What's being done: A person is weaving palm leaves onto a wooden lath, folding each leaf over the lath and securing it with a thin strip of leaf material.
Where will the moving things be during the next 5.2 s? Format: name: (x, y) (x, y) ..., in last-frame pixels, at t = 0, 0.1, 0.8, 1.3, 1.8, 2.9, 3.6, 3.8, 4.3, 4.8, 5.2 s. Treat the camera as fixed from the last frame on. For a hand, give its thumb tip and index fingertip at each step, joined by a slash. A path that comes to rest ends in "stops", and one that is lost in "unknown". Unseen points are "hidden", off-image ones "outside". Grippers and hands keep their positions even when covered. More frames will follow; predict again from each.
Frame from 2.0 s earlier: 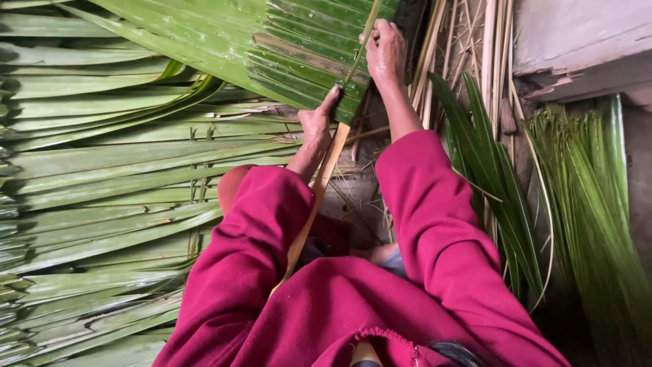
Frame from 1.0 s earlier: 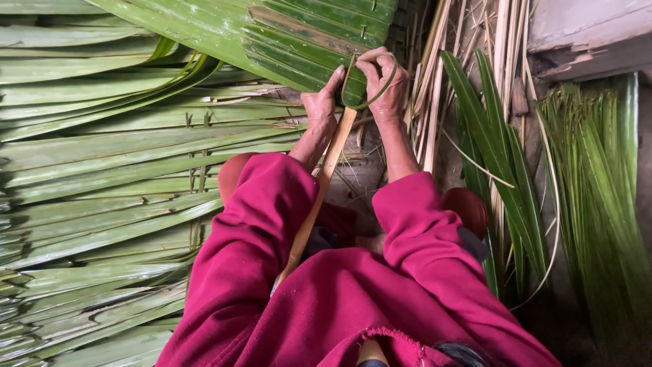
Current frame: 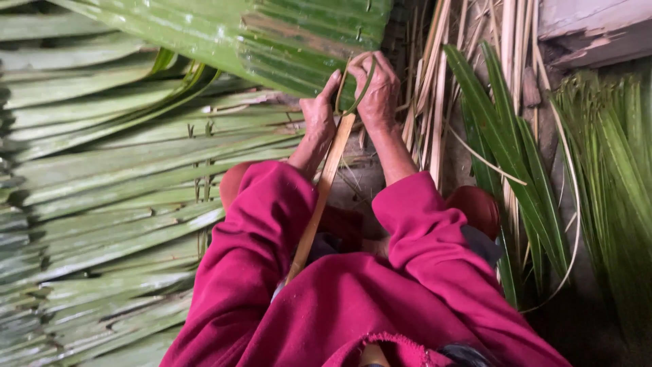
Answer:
thin green stitching strip: (363, 92) (362, 86) (358, 75) (349, 73) (348, 71) (350, 76) (358, 81) (358, 80) (358, 59) (356, 56) (377, 91)
left hand: (338, 77)/(339, 80) (337, 77)/(339, 80) (341, 74)/(343, 80) (344, 71)/(338, 76) (350, 62)/(344, 69) (345, 66)/(343, 77) (340, 70)/(341, 79) stops
right hand: (354, 64)/(353, 68) (354, 65)/(354, 66) (363, 58)/(359, 51) (367, 74)/(369, 63) (363, 105)/(365, 99) (371, 82)/(364, 84) (363, 79)/(365, 74) (359, 79)/(356, 79) (363, 88)/(360, 85) (347, 105)/(343, 104) (371, 91)/(368, 89)

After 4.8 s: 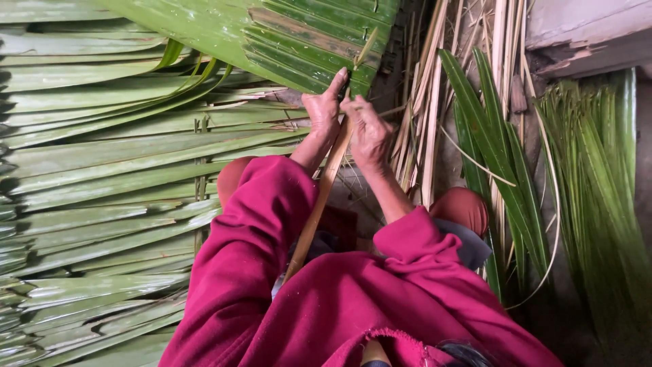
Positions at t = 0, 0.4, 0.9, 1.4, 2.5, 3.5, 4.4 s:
thin green stitching strip: (360, 59) (381, 94) (373, 53) (364, 49) (355, 54) (351, 69) (340, 74)
left hand: (344, 75)/(342, 77) (342, 73)/(341, 81) (342, 73)/(340, 82) (341, 73)/(340, 82) (332, 85)/(335, 99) (331, 91)/(344, 61) (325, 95)/(341, 64)
right hand: (350, 107)/(346, 106) (374, 94)/(372, 92) (388, 32)/(380, 25) (369, 32)/(368, 29) (372, 58)/(373, 47) (333, 97)/(346, 96) (331, 106)/(339, 97)

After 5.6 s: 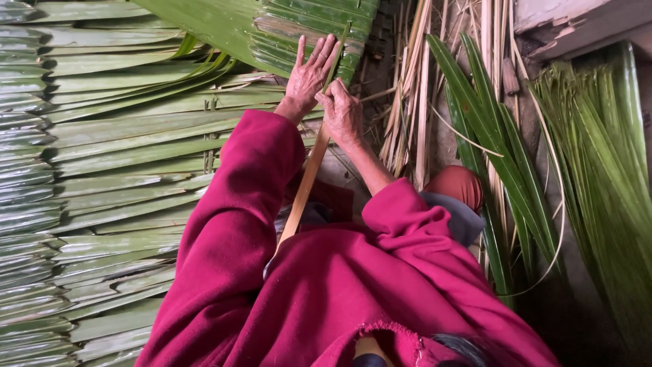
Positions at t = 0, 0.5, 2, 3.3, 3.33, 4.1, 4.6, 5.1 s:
thin green stitching strip: (337, 57) (292, 21) stops
bunch of long green palm leaves: (483, 131) (483, 131) (472, 140) (441, 116) (441, 116) (435, 137) (432, 137) (430, 148)
left hand: (318, 74)/(339, 43) (334, 71)/(339, 39) (297, 85)/(297, 60) (402, 88)/(387, 58) (405, 88)/(390, 57) (394, 86)/(390, 83) (388, 81)/(384, 78) (385, 83)/(382, 85)
right hand: (319, 96)/(329, 99) (320, 104)/(340, 87) (441, 116)/(481, 84) (416, 119)/(448, 91) (414, 121)/(446, 92) (432, 107)/(470, 77) (421, 104)/(427, 79) (415, 110)/(414, 83)

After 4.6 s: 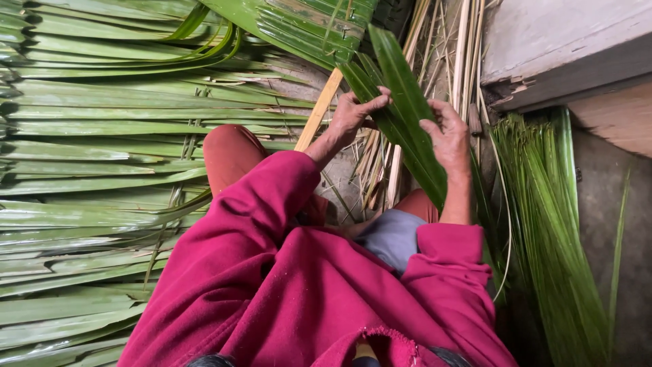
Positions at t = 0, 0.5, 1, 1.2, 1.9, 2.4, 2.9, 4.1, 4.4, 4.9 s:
bunch of long green palm leaves: (428, 153) (426, 162) (418, 152) (411, 147) (373, 114) (372, 109) (377, 110) (381, 122) (382, 126) (382, 118)
left hand: (391, 97)/(387, 95) (388, 99)/(384, 101) (368, 86)/(370, 87) (353, 84)/(355, 85) (281, 60)/(281, 71) (279, 47)/(266, 63) (280, 46)/(267, 63) (329, 78)/(328, 83) stops
right hand: (417, 123)/(425, 102) (412, 127)/(413, 103) (403, 118)/(401, 91) (393, 114)/(388, 87) (368, 103)/(366, 84) (366, 96)/(371, 96) (345, 80)/(359, 97) (337, 77)/(356, 92) (338, 77)/(352, 96) (345, 79)/(349, 86)

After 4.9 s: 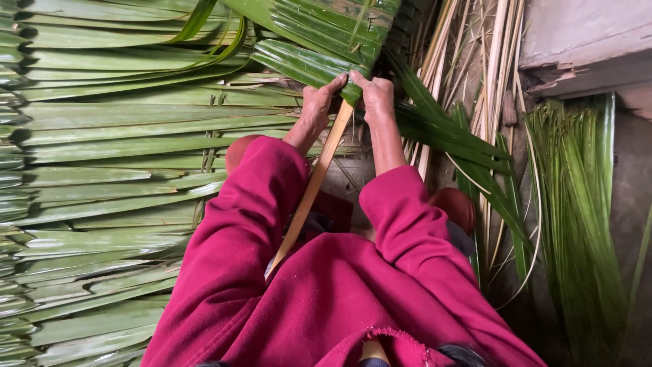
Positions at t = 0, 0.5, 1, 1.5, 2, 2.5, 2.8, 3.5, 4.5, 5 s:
bunch of long green palm leaves: (397, 114) (392, 103) (283, 42) (253, 42) (236, 63) (237, 59) (235, 64) (235, 63) (243, 36) (249, 29)
left hand: (343, 75)/(336, 84) (325, 79)/(334, 105) (306, 50)/(304, 57) (284, 45)/(282, 57) (287, 61)/(293, 74) (288, 58)/(289, 71) (286, 62)/(288, 77) (289, 58)/(286, 69) (288, 36)/(290, 45) (292, 34)/(290, 40)
right hand: (358, 75)/(363, 82) (352, 67)/(360, 75) (357, 73)/(364, 83) (358, 72)/(363, 77) (369, 64)/(381, 51) (381, 60)/(381, 51) (385, 63)/(377, 52) (375, 78)/(378, 75) (374, 57)/(371, 56) (364, 55)/(383, 60)

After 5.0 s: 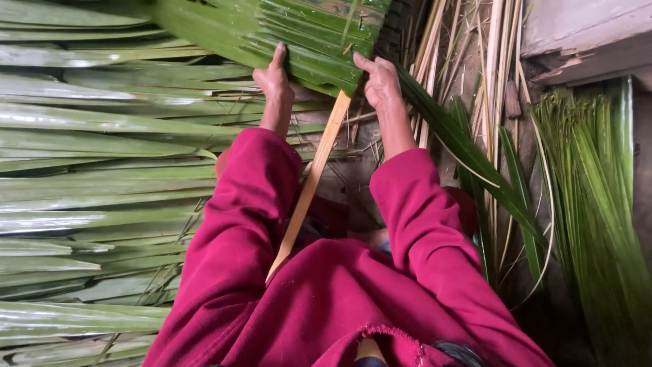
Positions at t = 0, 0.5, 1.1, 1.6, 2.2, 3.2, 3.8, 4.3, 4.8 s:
palm leaf thatch panel on wooden lath: (312, 18) (312, 18) (312, 18) (315, 22) (305, 6) (304, 16) stops
thin green stitching strip: (348, 21) (348, 21) (348, 21) (348, 21) outside (365, 54) (351, 61) (347, 64) (344, 57)
bunch of long green palm leaves: (239, 43) (242, 37) (240, 35) (240, 32) (228, 20) (235, 27) stops
left hand: (281, 44)/(281, 51) (301, 48)/(306, 62) (328, 60)/(326, 64) (334, 60)/(333, 69) (340, 55)/(337, 63) stops
right hand: (354, 60)/(375, 63) (353, 61)/(355, 53) (351, 59)/(354, 56) (352, 58)/(353, 54) outside (365, 40)/(364, 45) (357, 46)/(359, 45) (359, 50)/(355, 51) (363, 52)/(360, 45)

